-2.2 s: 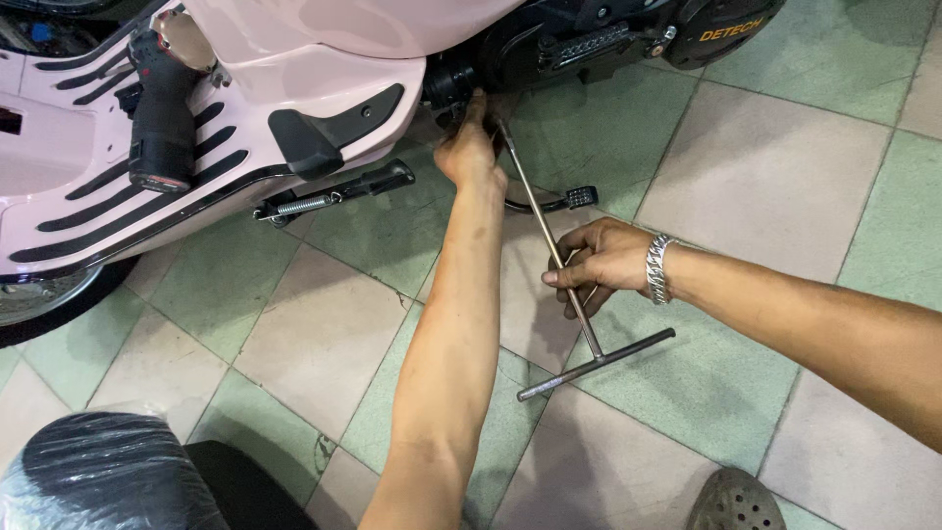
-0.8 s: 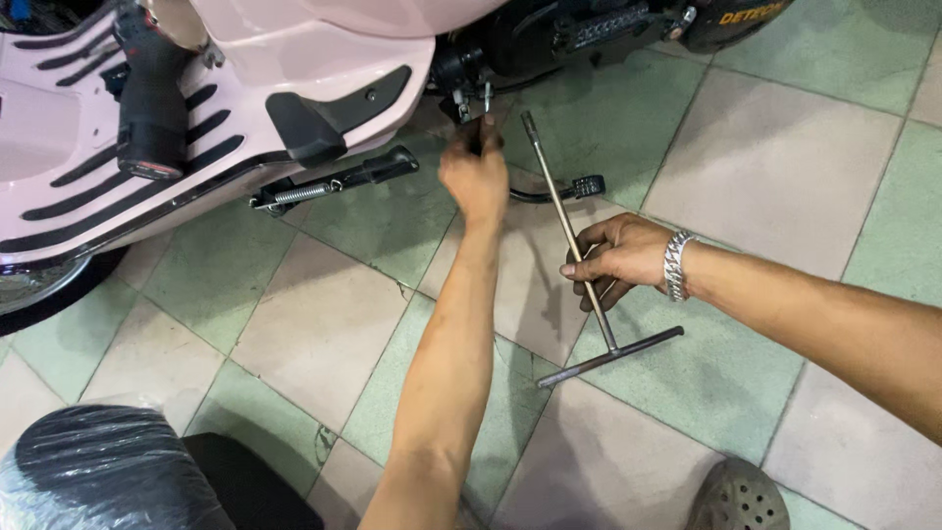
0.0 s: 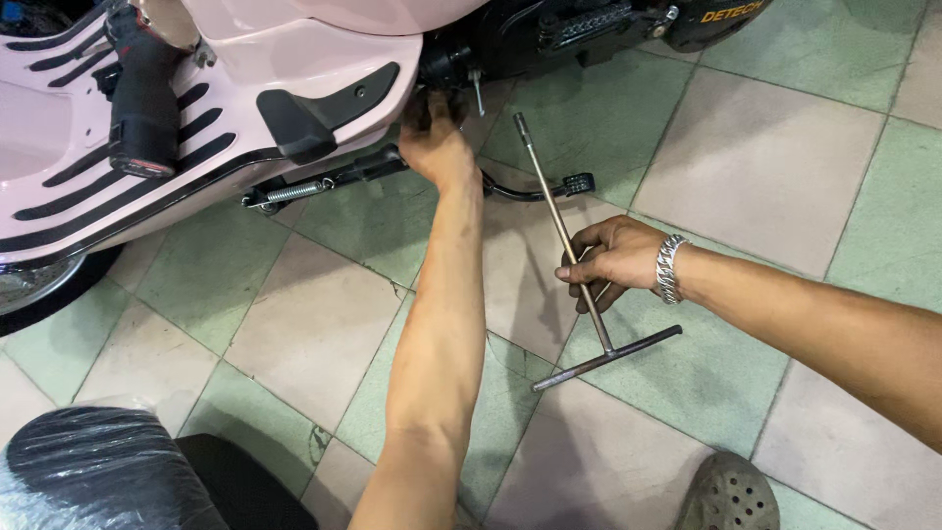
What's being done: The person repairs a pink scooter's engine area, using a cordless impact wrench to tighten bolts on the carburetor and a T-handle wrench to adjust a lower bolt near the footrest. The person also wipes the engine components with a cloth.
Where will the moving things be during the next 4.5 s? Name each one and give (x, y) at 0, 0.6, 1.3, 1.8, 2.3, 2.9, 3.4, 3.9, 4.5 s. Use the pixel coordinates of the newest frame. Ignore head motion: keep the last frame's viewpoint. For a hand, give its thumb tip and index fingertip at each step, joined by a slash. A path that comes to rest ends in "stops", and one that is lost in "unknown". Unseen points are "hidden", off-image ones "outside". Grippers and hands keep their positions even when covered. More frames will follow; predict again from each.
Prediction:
T-handle socket wrench: (575, 265) (574, 269) (593, 281) (606, 294) (602, 277) (566, 258) (543, 256) (566, 233) (545, 204)
left hand: (435, 95)/(428, 86) (428, 93)/(426, 70) (473, 54)/(445, 38) outside (498, 132)/(470, 139) (479, 102)/(484, 104) (479, 86)/(495, 96) (473, 93)/(479, 102) (515, 142)/(526, 145)
right hand: (558, 271)/(571, 260) (560, 278)/(564, 274) (580, 291)/(583, 291) (591, 298)/(593, 296) (588, 276)/(591, 277) (554, 266)/(559, 275) (532, 256)/(524, 261) (552, 231)/(556, 236) (535, 232)/(555, 256)

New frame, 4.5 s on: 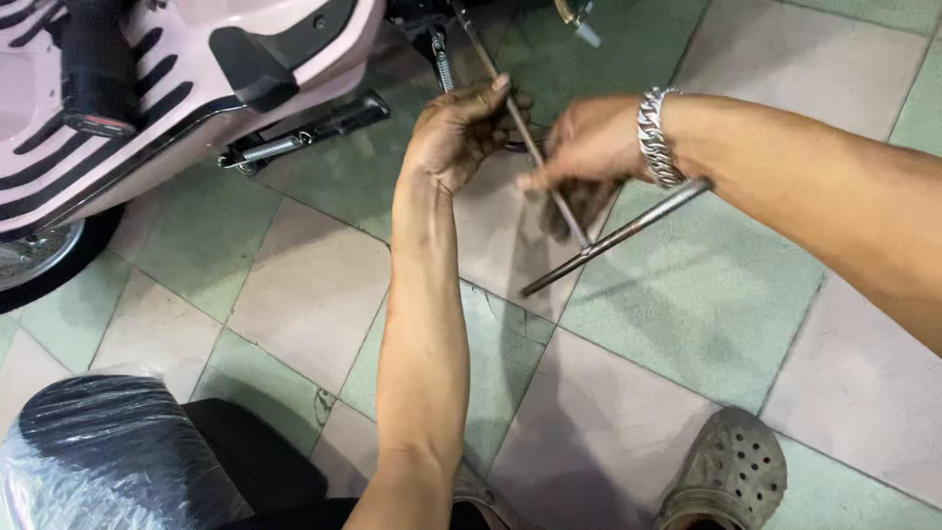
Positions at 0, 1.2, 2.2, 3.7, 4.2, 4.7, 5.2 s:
T-handle socket wrench: (533, 147) (511, 161) (523, 164) (512, 164) (508, 177) (503, 175) (498, 171)
left hand: (498, 78)/(514, 82) (493, 98)/(510, 102) (489, 83)/(502, 91) (484, 64)/(501, 80) (478, 62)/(487, 78) (474, 62)/(487, 75) (469, 59)/(483, 78)
right hand: (520, 179)/(543, 205) (505, 180)/(512, 189) (566, 263)/(542, 276) (530, 281)/(558, 248) (570, 252)/(552, 287) (556, 269)/(539, 294) (525, 279)/(547, 289)

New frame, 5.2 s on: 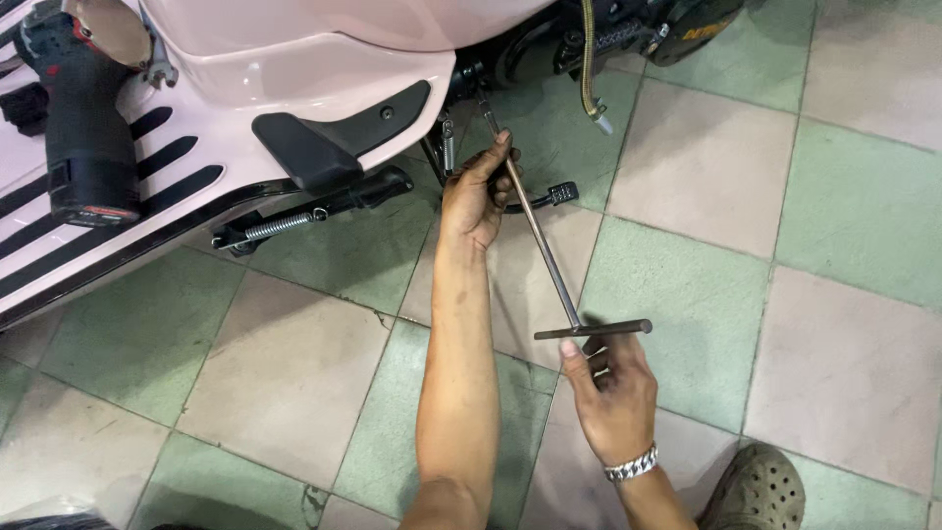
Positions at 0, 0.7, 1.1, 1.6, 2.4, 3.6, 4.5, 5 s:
T-handle socket wrench: (540, 238) (545, 236) (540, 236) (543, 232) (550, 230) (606, 329) hidden hidden
left hand: (504, 140)/(512, 155) (499, 132)/(508, 141) (495, 131)/(502, 140) (496, 127)/(505, 136) (495, 112)/(505, 125) (623, 163)/(595, 153) unknown
right hand: (588, 337)/(592, 342) (606, 327)/(584, 348) (609, 321)/(589, 346) (602, 333)/(590, 352) (627, 307)/(596, 331) (639, 371)/(649, 383) unknown

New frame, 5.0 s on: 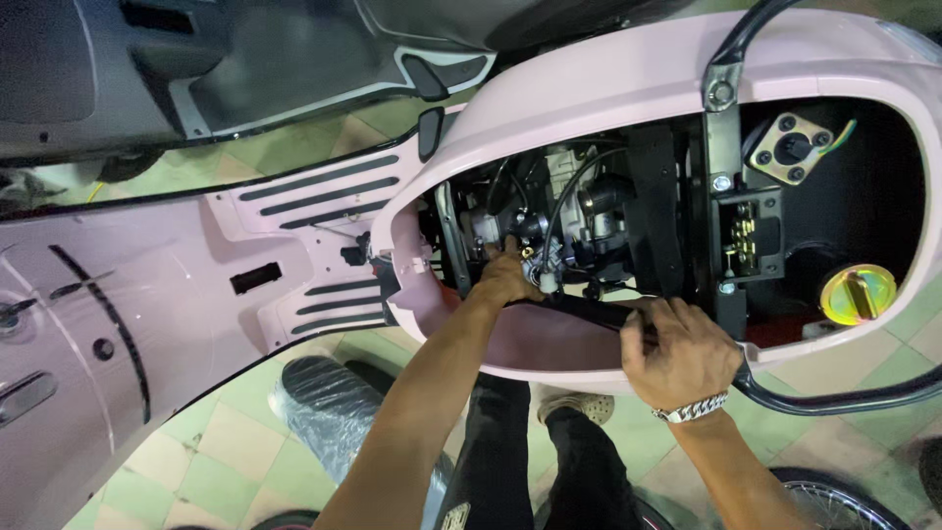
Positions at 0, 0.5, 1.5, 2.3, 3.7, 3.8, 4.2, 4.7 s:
silver carburetor: (527, 262) (526, 250) (478, 255) (472, 260) (483, 240) (484, 243) (486, 239) (478, 238)
left hand: (541, 302)/(508, 240) (522, 260)/(514, 266) (494, 274)/(428, 263) (486, 281)/(432, 259) (490, 232)/(447, 240) (490, 231)/(448, 235) (494, 233)/(453, 236) (486, 230)/(446, 237)
right hand: (640, 314)/(647, 307) (627, 317)/(641, 308) (528, 252)/(528, 247) (518, 269)/(524, 263) (525, 245)/(529, 241) (525, 246)/(526, 242) (533, 248)/(537, 241) (521, 252)/(528, 242)

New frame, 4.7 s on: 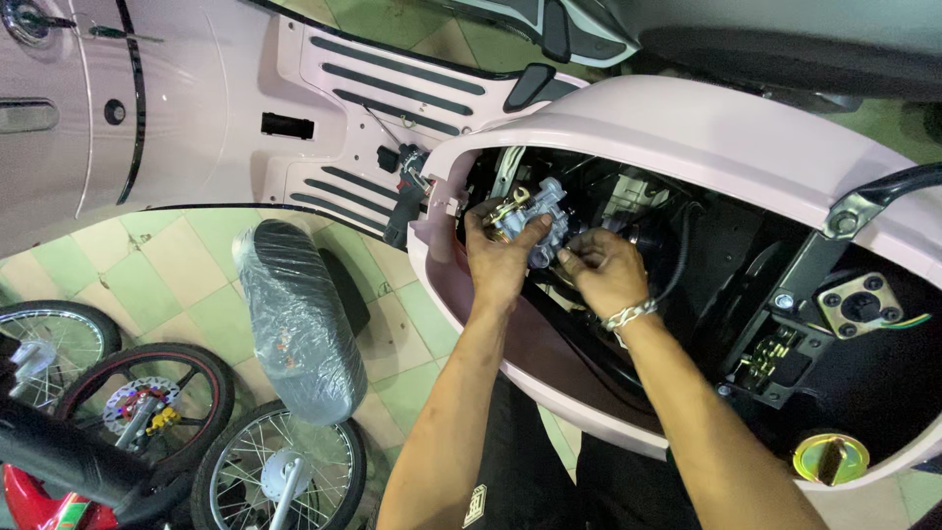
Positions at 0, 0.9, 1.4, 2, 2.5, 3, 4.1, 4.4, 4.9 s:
silver carburetor: (530, 219) (525, 213) (519, 213) (518, 219) (531, 220) (540, 239) (550, 234) (549, 227) (545, 255)
left hand: (547, 219)/(502, 202) (537, 213)/(492, 197) (529, 211)/(486, 196) (524, 212)/(487, 200) (539, 219)/(501, 197) (535, 224)/(526, 214) (567, 248)/(505, 218) (548, 251)/(517, 225) (543, 275)/(529, 246)
right hand: (560, 255)/(571, 249) (555, 241)/(557, 251) (550, 234)/(551, 241) (542, 250)/(559, 251) (552, 248)/(566, 250) (557, 260)/(565, 260) (582, 278)/(593, 256) (573, 271)/(586, 243) (668, 429)/(682, 409)

